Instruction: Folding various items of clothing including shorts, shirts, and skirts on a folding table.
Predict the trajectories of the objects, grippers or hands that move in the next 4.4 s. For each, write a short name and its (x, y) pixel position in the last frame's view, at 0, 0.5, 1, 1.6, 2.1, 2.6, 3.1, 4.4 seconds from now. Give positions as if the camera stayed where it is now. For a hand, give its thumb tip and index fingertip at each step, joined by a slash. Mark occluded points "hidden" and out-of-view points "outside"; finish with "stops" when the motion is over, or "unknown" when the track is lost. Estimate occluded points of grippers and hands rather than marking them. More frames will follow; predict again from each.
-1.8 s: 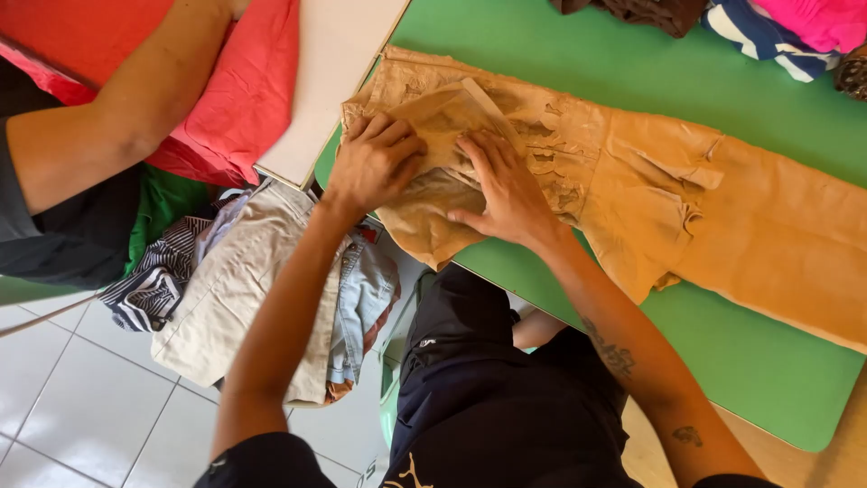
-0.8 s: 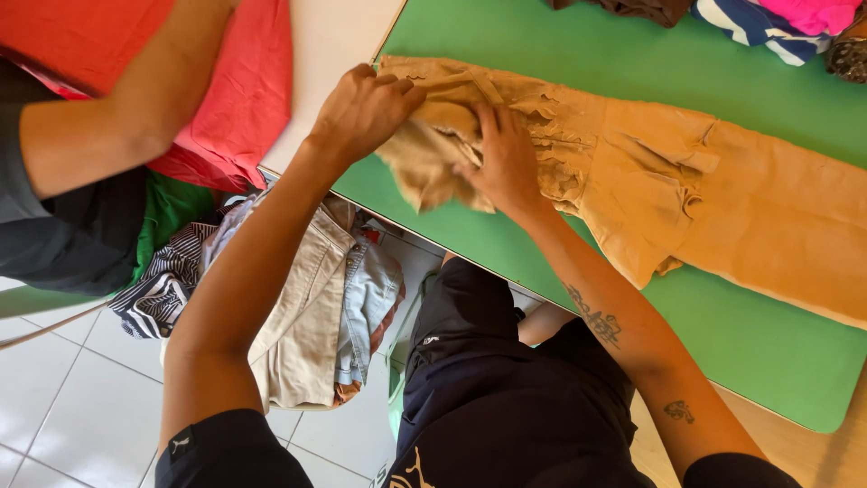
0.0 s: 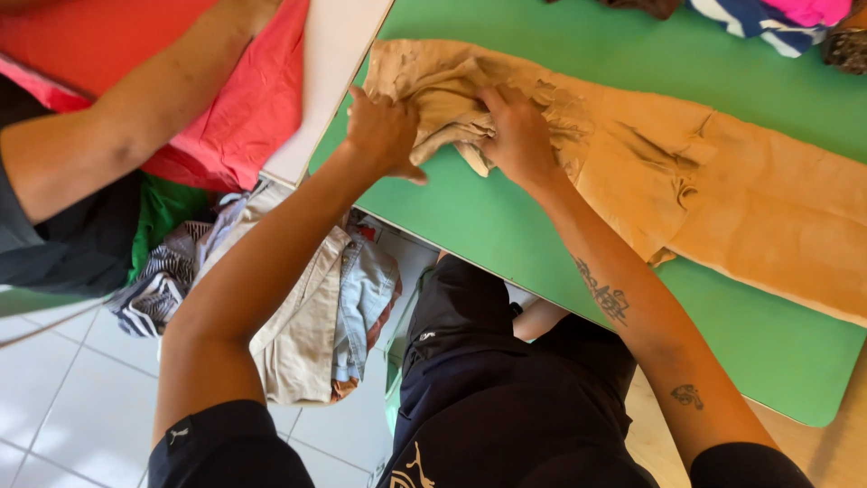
tan lace-top garment: (626, 163) (622, 159) (619, 155) (626, 158) (621, 163) (621, 163) (611, 166) (574, 158)
left hand: (432, 186)/(407, 106) (373, 43)/(393, 53) (367, 135)/(391, 98) (471, 131)/(467, 88) (470, 124)/(465, 83) (548, 90)/(538, 33) (674, 237)/(699, 202) (733, 193)/(712, 184)
right hand: (484, 136)/(476, 99) (540, 87)/(508, 73) (472, 153)/(471, 133) (516, 143)/(547, 92) (670, 190)/(708, 160) (642, 210)/(686, 184) (788, 304)/(846, 310) (697, 268)/(737, 249)

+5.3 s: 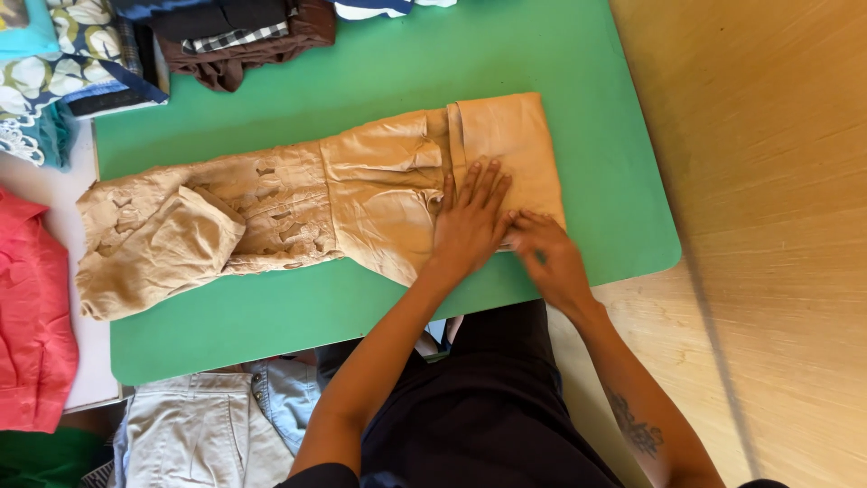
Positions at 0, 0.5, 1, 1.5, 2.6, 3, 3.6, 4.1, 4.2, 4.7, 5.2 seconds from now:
tan lace-top garment: (336, 201) (331, 204) (330, 203) (371, 197) (340, 200) (339, 202) (337, 201) (334, 201) (334, 200) (333, 201) (365, 190)
left hand: (512, 212)/(509, 176) (545, 268)/(539, 211) (533, 247)/(537, 208) (571, 226)/(571, 218) (438, 254)/(414, 235) (443, 260)/(406, 234) (466, 283)/(463, 240) (496, 255)/(513, 233) (487, 271)/(512, 254) (442, 250)/(445, 208) (450, 231)/(444, 190)
right hand: (511, 245)/(506, 234) (466, 151)/(457, 114) (514, 134)/(546, 123) (575, 130)/(585, 128) (410, 156)/(401, 140) (417, 166)/(401, 133) (407, 176)/(395, 140) (418, 162)/(397, 142) (416, 162)/(396, 140) (480, 157)/(499, 143) (517, 175)/(526, 166)

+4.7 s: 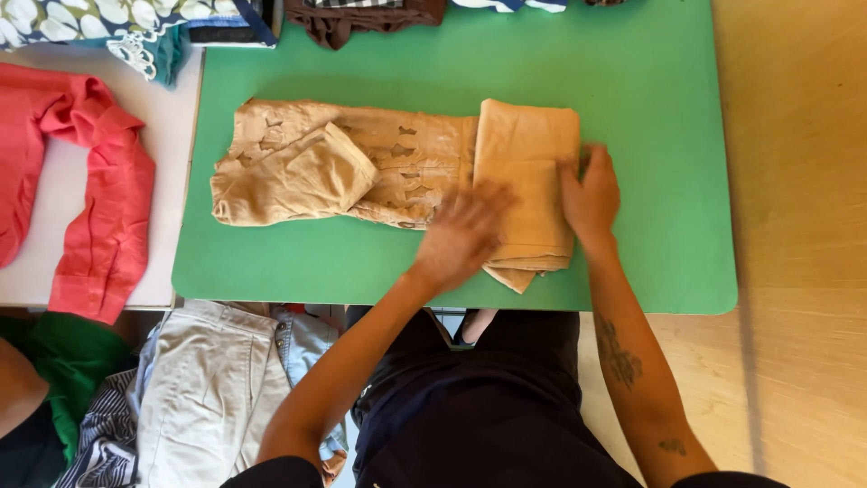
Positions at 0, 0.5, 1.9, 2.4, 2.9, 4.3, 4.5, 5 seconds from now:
tan lace-top garment: (409, 169) (441, 167) (447, 160) (426, 157) (421, 158) (497, 149) (498, 149) (493, 141)
left hand: (507, 239)/(522, 199) (516, 223)/(521, 182) (456, 216)/(442, 189) (451, 232)/(450, 193) (517, 244)/(504, 210) (498, 205)/(479, 187) (495, 196)/(473, 185) (507, 252)/(508, 226)
right hand: (560, 160)/(581, 151) (591, 186)/(602, 180) (614, 228)/(626, 202) (455, 175)/(443, 139) (441, 165)/(438, 136) (535, 150)/(573, 152) (588, 145)/(609, 121) (503, 196)/(498, 164)

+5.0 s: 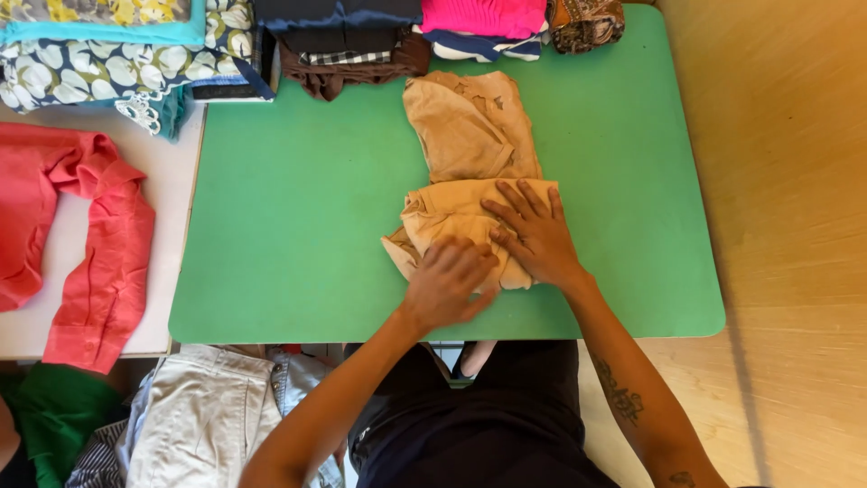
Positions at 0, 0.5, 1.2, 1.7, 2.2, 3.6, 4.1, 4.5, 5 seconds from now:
tan lace-top garment: (477, 183) (479, 185) (478, 197) (462, 198) (455, 182) (453, 183) (445, 183) (451, 186) (466, 193)
left hand: (497, 287)/(496, 261) (468, 276)/(479, 245) (445, 219)/(452, 214) (368, 155)/(392, 149) (399, 172)/(391, 163) (445, 161)/(419, 133) (405, 146)/(385, 165) (441, 170)/(382, 154) (443, 169)/(409, 172)
right hand: (489, 233)/(483, 203) (496, 225)/(486, 202) (524, 301)/(534, 196) (523, 198)/(536, 164) (493, 183)/(505, 149) (462, 167)/(465, 133) (466, 165)/(472, 133) (465, 167)/(473, 135) (491, 170)/(525, 184)

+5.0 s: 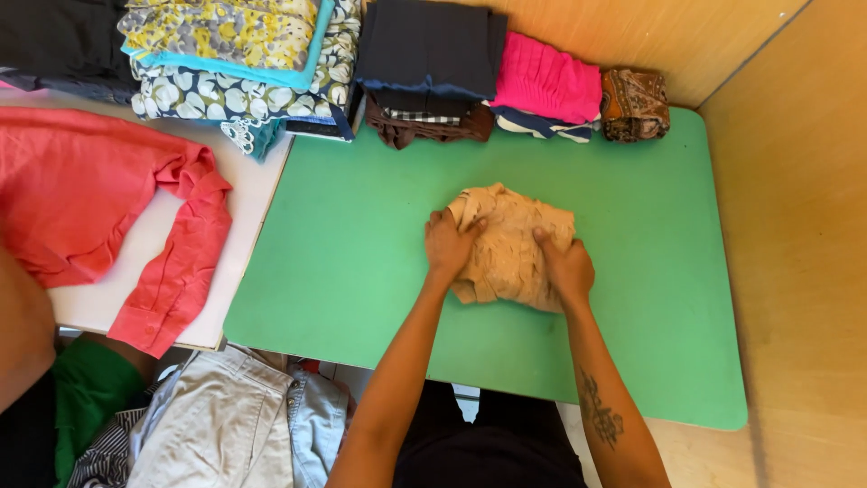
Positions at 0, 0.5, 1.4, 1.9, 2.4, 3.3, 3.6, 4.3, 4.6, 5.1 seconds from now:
tan lace-top garment: (509, 248) (478, 232) (435, 8) (433, 20) (427, 47) (425, 85) stops
beige buttoned skirt: (217, 423) (217, 423) (217, 423) (217, 423) (217, 423) (217, 423) (217, 423) (217, 423) (217, 423) outside
left hand: (490, 223)/(456, 220) (452, 214)/(435, 191) outside outside (430, 24)/outside (364, 289)/(356, 267) (331, 454)/(329, 448) (274, 480)/(271, 472) (250, 477)/(241, 463) (285, 458)/(279, 453)
right hand: (533, 231)/(560, 248) (505, 209)/(518, 204) outside (452, 2)/outside (429, 34)/(430, 1) (308, 259)/(290, 263) (263, 485)/outside (295, 475)/(294, 472) (296, 477)/(298, 474) (261, 401)/(276, 405)

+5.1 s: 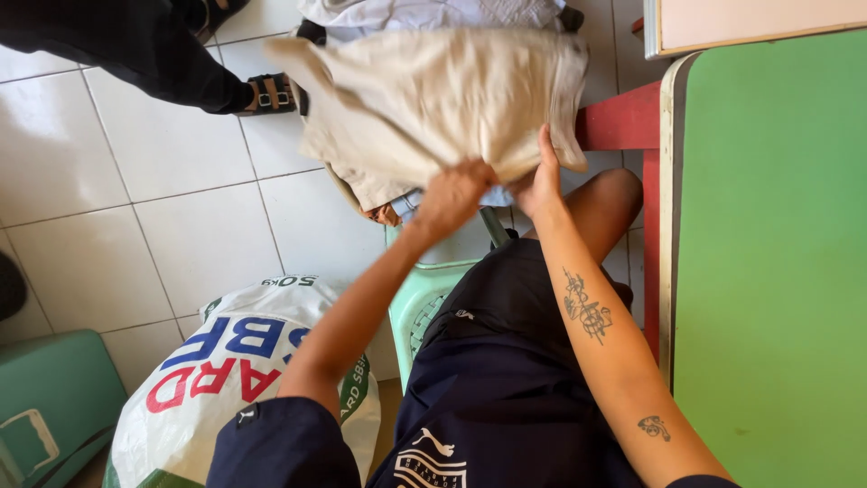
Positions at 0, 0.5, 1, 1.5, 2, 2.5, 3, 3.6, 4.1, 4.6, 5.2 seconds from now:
beige buttoned skirt: (440, 108) (455, 124) (429, 223) (477, 244) (617, 241) outside outside outside outside (825, 420) (815, 356)
left hand: (486, 185)/(492, 177) (457, 164)/(454, 138) (417, 177)/(392, 146) (458, 219)/(435, 130) (691, 274)/(710, 227) outside outside outside outside (774, 267)/(822, 227) (863, 280)/outside
right hand: (536, 129)/(514, 137) (482, 216)/(475, 178) (531, 168)/(551, 138) (516, 197)/(512, 170) (710, 289)/(762, 236) outside outside (751, 401)/(808, 401) (819, 425)/(856, 439) (814, 462)/(808, 451) (831, 390)/(864, 400)

